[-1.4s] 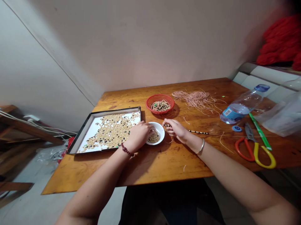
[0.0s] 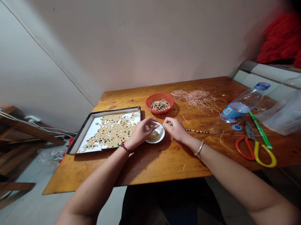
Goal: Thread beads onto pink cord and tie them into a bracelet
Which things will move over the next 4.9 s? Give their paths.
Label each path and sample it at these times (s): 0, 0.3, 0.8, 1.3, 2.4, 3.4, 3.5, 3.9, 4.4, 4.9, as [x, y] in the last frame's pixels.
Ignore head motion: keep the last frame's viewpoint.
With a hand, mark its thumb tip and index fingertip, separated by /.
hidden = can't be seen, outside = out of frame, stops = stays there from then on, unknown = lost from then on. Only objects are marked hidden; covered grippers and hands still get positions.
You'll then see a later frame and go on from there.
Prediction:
left hand: [158, 126]/[157, 123] [158, 126]/[158, 123] [158, 126]/[158, 124] [159, 127]/[159, 125] [157, 135]/[156, 133] [155, 129]/[154, 128] [155, 129]/[155, 128] [154, 129]/[155, 128] [154, 126]/[155, 127] [155, 124]/[155, 125]
right hand: [165, 124]/[165, 128] [165, 124]/[165, 128] [165, 124]/[165, 128] [161, 123]/[162, 128] [163, 124]/[163, 126] [158, 127]/[162, 131] [158, 127]/[162, 131] [158, 127]/[162, 130] [159, 124]/[161, 128] [160, 123]/[162, 126]

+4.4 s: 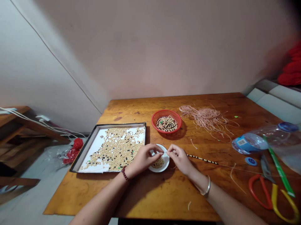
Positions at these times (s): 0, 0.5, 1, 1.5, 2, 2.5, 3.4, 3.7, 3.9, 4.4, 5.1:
pink cord strung with tan and black beads: [174, 152] [176, 152] [177, 154] [177, 154] [178, 157] [180, 158] [180, 157] [179, 157] [179, 157] [171, 156] [174, 157]
left hand: [162, 155]/[163, 154] [163, 153]/[164, 152] [165, 155]/[164, 154] [164, 154]/[164, 154] [165, 156]/[163, 156] [166, 155]/[164, 154] [166, 155]/[165, 155] [166, 155]/[165, 155] [167, 156]/[165, 155] [168, 158]/[164, 157] [160, 157]/[158, 158]
right hand: [167, 152]/[170, 156] [169, 151]/[171, 155] [169, 153]/[171, 156] [169, 153]/[171, 157] [171, 156]/[173, 158] [173, 156]/[175, 159] [173, 156]/[175, 159] [173, 156]/[174, 159] [172, 156]/[174, 159] [170, 151]/[168, 156] [170, 151]/[172, 154]

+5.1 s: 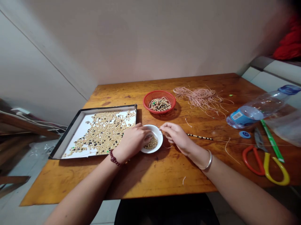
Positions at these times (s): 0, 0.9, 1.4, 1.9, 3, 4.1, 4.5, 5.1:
left hand: [150, 137]/[149, 138] [155, 130]/[154, 131] [156, 132]/[154, 132] [156, 134]/[154, 133] [146, 130]/[145, 131] [149, 143]/[146, 145] [149, 142]/[144, 147] [147, 143]/[142, 149]
right hand: [160, 127]/[162, 131] [161, 130]/[163, 133] [160, 131]/[163, 134] stops

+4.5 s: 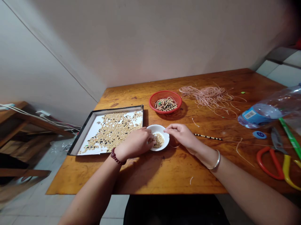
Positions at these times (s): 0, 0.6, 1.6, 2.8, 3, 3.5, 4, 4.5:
left hand: [155, 141]/[150, 145] [154, 142]/[149, 147] [154, 147]/[154, 148] [162, 130]/[163, 129] stops
right hand: [164, 130]/[165, 133] [164, 131]/[165, 133] [164, 130]/[164, 133] [164, 129]/[165, 134] [164, 129]/[165, 134] [168, 123]/[168, 127] [165, 127]/[168, 131] [167, 126]/[169, 130]

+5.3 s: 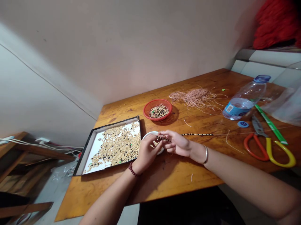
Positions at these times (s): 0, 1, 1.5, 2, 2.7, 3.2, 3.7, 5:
pink cord strung with tan and black beads: [162, 138] [151, 132] [153, 128] [150, 130] [159, 129] [155, 130] [153, 126] [160, 133]
left hand: [164, 141]/[165, 138] [153, 132]/[153, 133] [159, 135]/[158, 135] [156, 134]/[156, 136] [161, 138]/[160, 131] [159, 137]/[160, 138] [155, 135]/[154, 131] [157, 138]/[160, 136]
right hand: [161, 134]/[159, 136] [158, 137]/[160, 138] [158, 138]/[161, 139] [162, 129]/[165, 132] [169, 125]/[174, 130] [163, 129]/[163, 132] [166, 123]/[167, 126] [164, 125]/[165, 126]

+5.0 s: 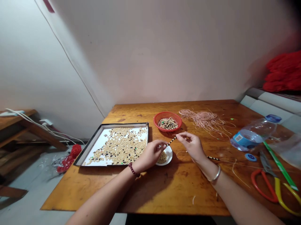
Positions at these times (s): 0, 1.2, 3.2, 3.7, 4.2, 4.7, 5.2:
left hand: [166, 146]/[169, 145] [164, 147]/[165, 146] [166, 148]/[166, 148] [168, 147]/[167, 147] [165, 147]/[166, 147] [165, 146]/[165, 146] [164, 146]/[163, 147]
right hand: [176, 135]/[176, 136] [177, 133]/[176, 136] [179, 133]/[178, 136] [182, 132]/[180, 132] [179, 134]/[175, 134] stops

